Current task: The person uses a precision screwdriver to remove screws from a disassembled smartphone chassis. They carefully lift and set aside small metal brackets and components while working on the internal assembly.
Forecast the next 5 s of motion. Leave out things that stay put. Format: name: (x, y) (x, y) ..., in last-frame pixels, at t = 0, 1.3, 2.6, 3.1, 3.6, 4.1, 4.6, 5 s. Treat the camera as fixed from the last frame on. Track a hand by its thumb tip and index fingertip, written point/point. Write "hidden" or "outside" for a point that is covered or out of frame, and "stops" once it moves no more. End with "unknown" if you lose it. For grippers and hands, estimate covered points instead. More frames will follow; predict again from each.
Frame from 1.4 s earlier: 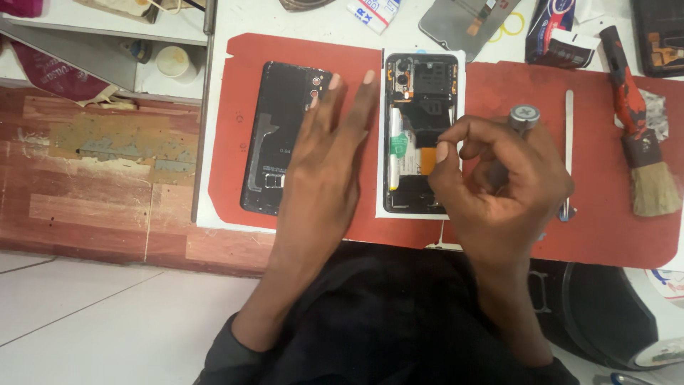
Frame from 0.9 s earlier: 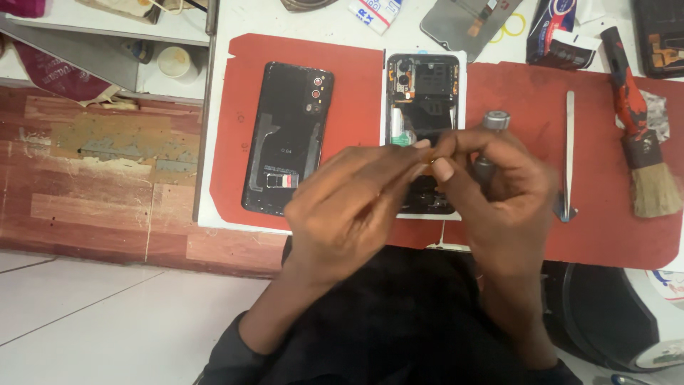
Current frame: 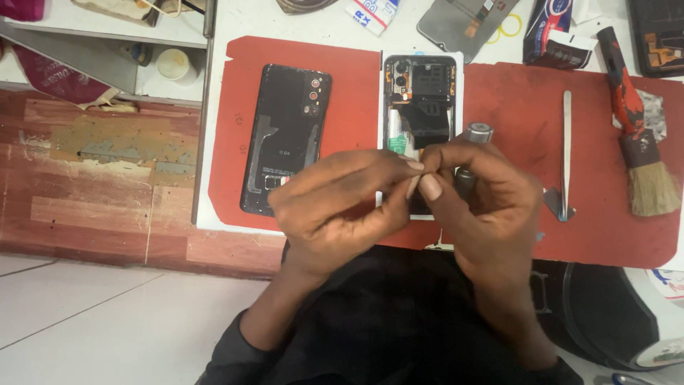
silver precision screwdriver: (468, 166) (494, 166) (509, 187) (504, 204) (527, 188) (504, 176) (497, 164) (529, 174)
left hand: (409, 176)/(405, 164) (432, 185)/(428, 159) (412, 176)/(405, 165) (394, 182)/(407, 164) (421, 186)/(422, 173) (438, 190)/(425, 181) (423, 192)/(425, 174) (393, 176)/(410, 189)
right hand: (423, 176)/(423, 169) (436, 170)/(441, 163) (429, 176)/(443, 164) (413, 187)/(447, 175) (428, 178)/(455, 168) (433, 182)/(446, 165) (442, 188)/(445, 180) (534, 186)/(513, 210)

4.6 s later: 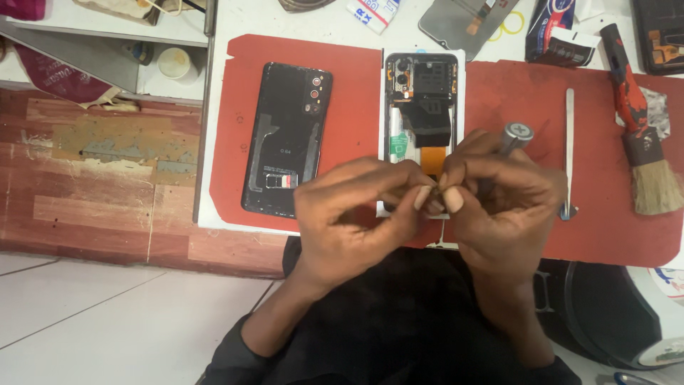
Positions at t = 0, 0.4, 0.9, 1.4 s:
silver precision screwdriver: (498, 163) (531, 173) (532, 156) (526, 156)
tiny screw: (436, 190) (432, 187) (426, 184) (421, 180)
left hand: (423, 191)/(425, 173) (392, 175)/(410, 188) (394, 176)/(412, 177) (401, 175)/(427, 171)
right hand: (442, 187)/(445, 179) (535, 185)/(514, 209) (507, 163)/(634, 86) (507, 163)/(626, 106)

